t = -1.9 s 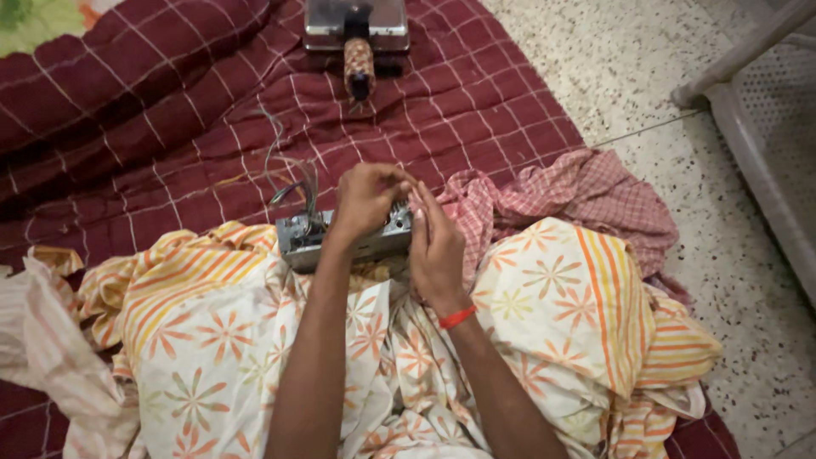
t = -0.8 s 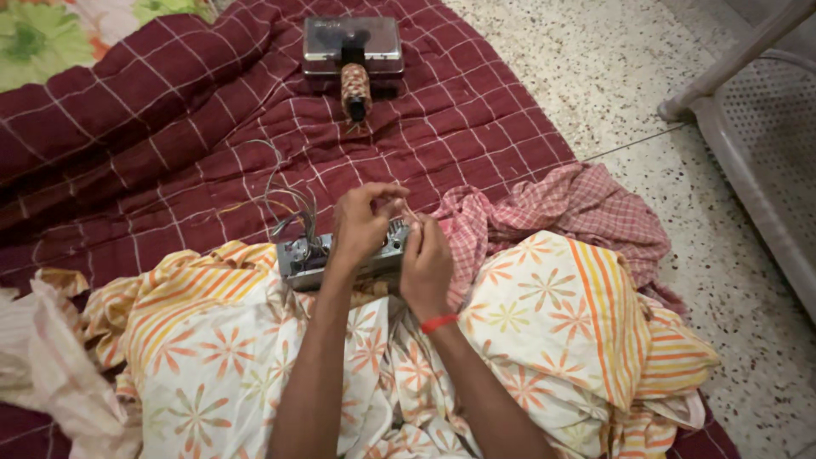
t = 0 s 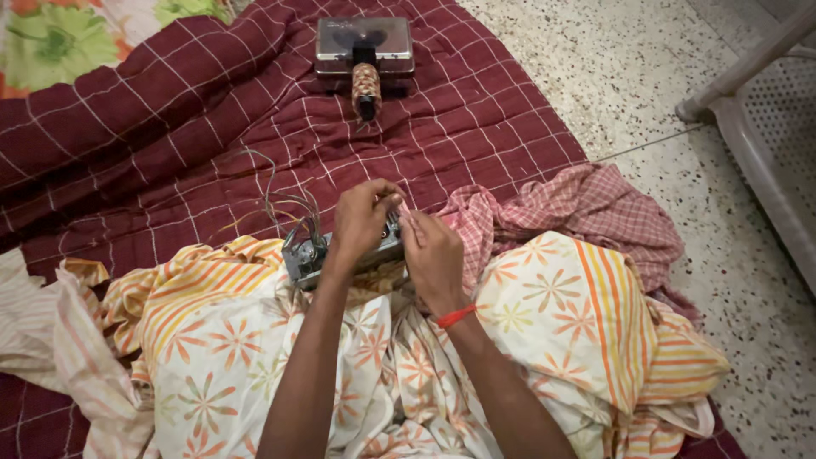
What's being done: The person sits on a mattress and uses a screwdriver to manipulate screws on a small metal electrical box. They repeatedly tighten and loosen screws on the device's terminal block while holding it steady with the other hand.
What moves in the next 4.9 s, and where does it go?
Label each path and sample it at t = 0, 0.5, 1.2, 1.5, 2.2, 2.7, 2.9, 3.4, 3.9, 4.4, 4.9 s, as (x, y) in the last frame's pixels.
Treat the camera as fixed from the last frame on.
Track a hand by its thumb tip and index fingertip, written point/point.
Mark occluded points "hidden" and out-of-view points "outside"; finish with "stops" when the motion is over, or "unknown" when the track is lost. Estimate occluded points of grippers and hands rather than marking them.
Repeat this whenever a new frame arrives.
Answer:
left hand: (398, 196)/(397, 192) (398, 198)/(399, 195) (388, 215)/(397, 206) (382, 217)/(396, 205) (384, 225)/(397, 209) (380, 218)/(395, 206) (385, 212)/(393, 203) (384, 208)/(390, 203) (386, 213)/(397, 206) (381, 207)/(387, 206) (399, 209)/(391, 208)

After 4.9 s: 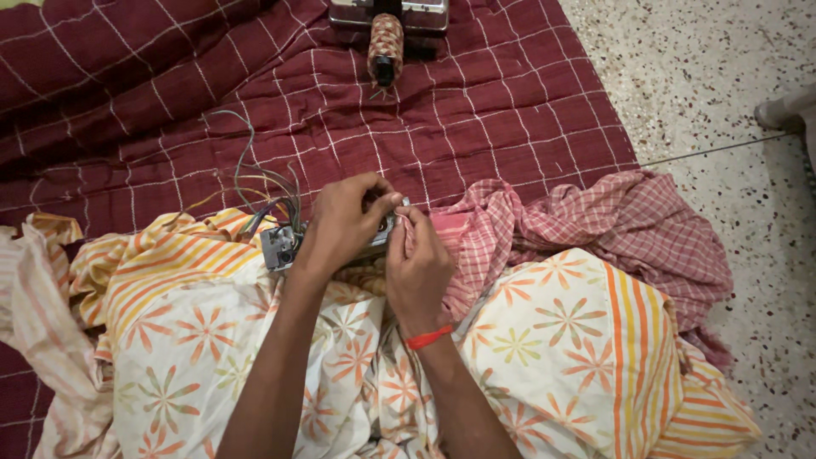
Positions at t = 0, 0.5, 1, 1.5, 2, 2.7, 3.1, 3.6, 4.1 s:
pink checked cloth: (587, 221) (587, 219) (580, 218) (577, 217) (568, 218) (568, 220) (565, 216) (572, 219) (574, 223)
left hand: (396, 195)/(388, 192) (396, 187)/(385, 193) (394, 187)/(382, 193) (402, 184)/(391, 187) (393, 174)/(379, 183) (392, 187)/(386, 185) (390, 190)/(389, 189) (393, 185)/(385, 189) (388, 181)/(388, 182)
right hand: (400, 222)/(404, 208) (399, 226)/(405, 214) (398, 221)/(403, 225) (400, 223)/(410, 231) (398, 217)/(402, 209) stops

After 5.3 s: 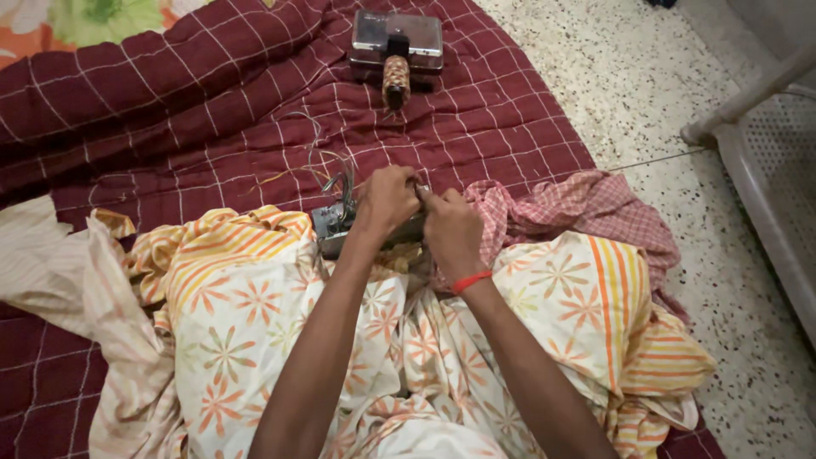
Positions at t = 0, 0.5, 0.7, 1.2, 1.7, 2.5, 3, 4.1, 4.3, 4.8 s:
pink checked cloth: (567, 210) (574, 209) (577, 209) (577, 201) (573, 199) (576, 201) (571, 202) (567, 183) (570, 182) (581, 185)
metal electrical box with wires: (375, 224) (376, 221) (376, 223) (380, 218) (378, 218) (378, 221) (379, 218) (384, 205) stops
left hand: (414, 187)/(417, 179) (422, 178)/(416, 175) (424, 178)/(414, 176) (424, 172)/(418, 172) (435, 176)/(423, 175) (431, 174)/(415, 173) (431, 170)/(419, 173) (432, 161)/(426, 159) (430, 169)/(430, 167) (412, 183)/(419, 176)
right hand: (434, 204)/(419, 190) (429, 199)/(428, 194) (428, 199)/(432, 196) (433, 194)/(433, 186) (432, 197)/(436, 188) (429, 198)/(430, 187) (432, 199)/(433, 192) (434, 198)/(432, 182) (436, 198)/(434, 183) (439, 193)/(441, 179)

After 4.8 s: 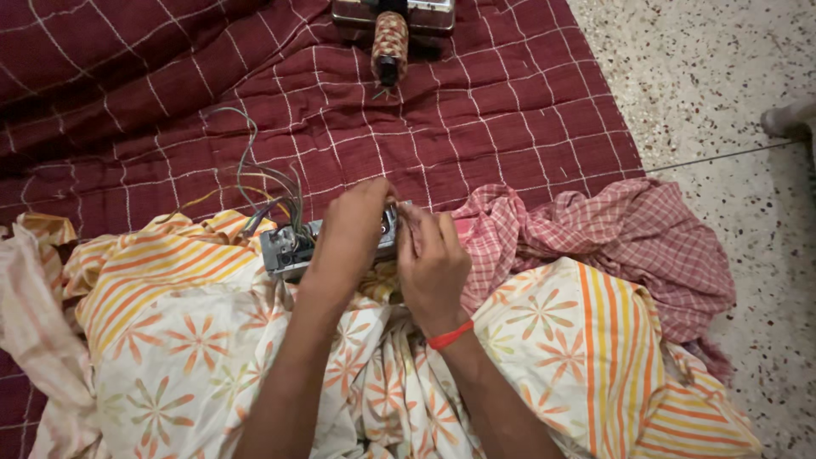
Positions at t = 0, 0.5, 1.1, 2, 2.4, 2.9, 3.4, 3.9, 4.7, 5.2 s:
left hand: (377, 204)/(386, 194) (378, 197)/(383, 188) (386, 207)/(406, 195) (385, 198)/(395, 189) (393, 197)/(398, 190) (395, 194)/(388, 187) (389, 189)/(397, 182) (395, 186)/(396, 185) (393, 195)/(391, 186) (398, 192)/(400, 189)
right hand: (405, 223)/(408, 207) (404, 227)/(402, 211) (404, 223)/(414, 218) (405, 225)/(413, 216) (407, 228)/(413, 221) (403, 229)/(413, 221) (405, 233)/(414, 229) (405, 229)/(413, 229) (406, 230)/(401, 206) (401, 237)/(409, 227)

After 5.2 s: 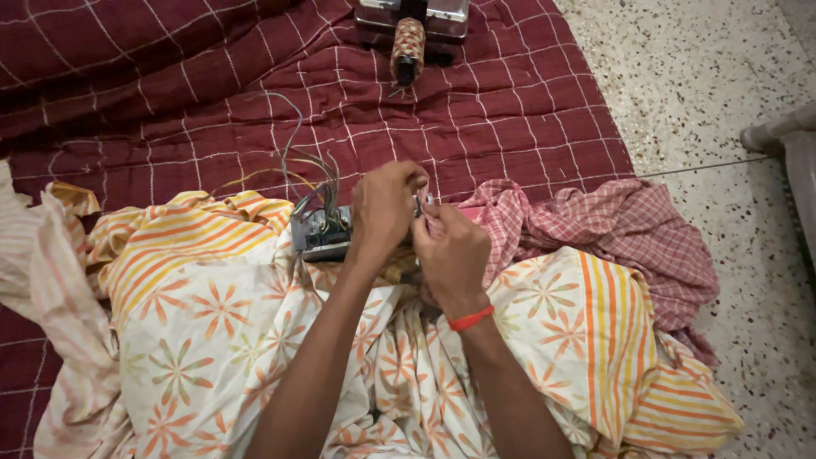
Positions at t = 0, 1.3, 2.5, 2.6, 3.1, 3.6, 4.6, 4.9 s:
left hand: (420, 176)/(422, 174) (409, 170)/(408, 170) (409, 167)/(411, 164) (412, 163)/(420, 151) (407, 186)/(431, 179) (400, 182)/(422, 173) (402, 195)/(419, 181) (405, 195)/(423, 182)
right hand: (421, 217)/(429, 209) (426, 217)/(426, 200) (424, 208)/(428, 194) (423, 205)/(431, 200) (425, 202)/(434, 194) (428, 198)/(435, 200) (427, 209)/(432, 201) (426, 221)/(434, 213)

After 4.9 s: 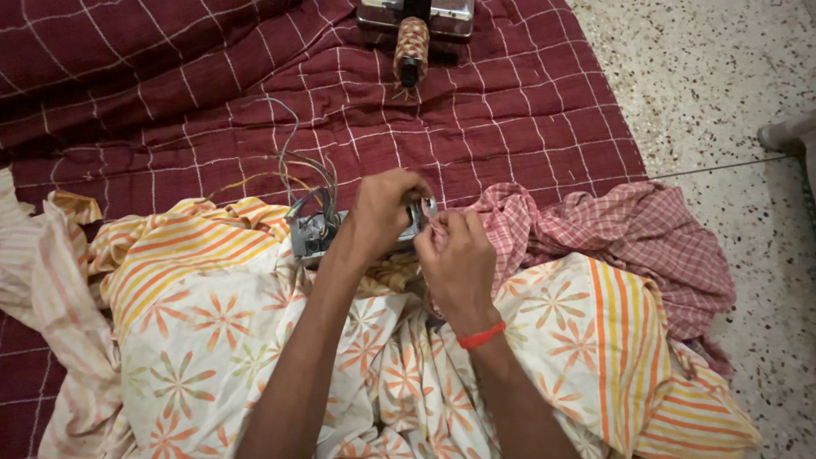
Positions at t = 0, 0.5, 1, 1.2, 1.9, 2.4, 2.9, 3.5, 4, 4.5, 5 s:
left hand: (406, 201)/(425, 187) (414, 180)/(416, 170) (413, 181)/(420, 168) (418, 183)/(421, 168) (418, 184)/(425, 179) (417, 185)/(427, 177) (421, 183)/(426, 180) (423, 178)/(427, 175) (425, 183)/(429, 180) (425, 180)/(427, 176) (406, 187)/(430, 169)
right hand: (428, 228)/(436, 219) (426, 216)/(431, 207) (428, 212)/(434, 202) (430, 218)/(436, 210) (432, 205)/(437, 201) (432, 211)/(439, 206) (433, 212)/(439, 207) (432, 209)/(439, 207) (432, 214)/(439, 209) (430, 216)/(438, 208) (434, 222)/(443, 221)

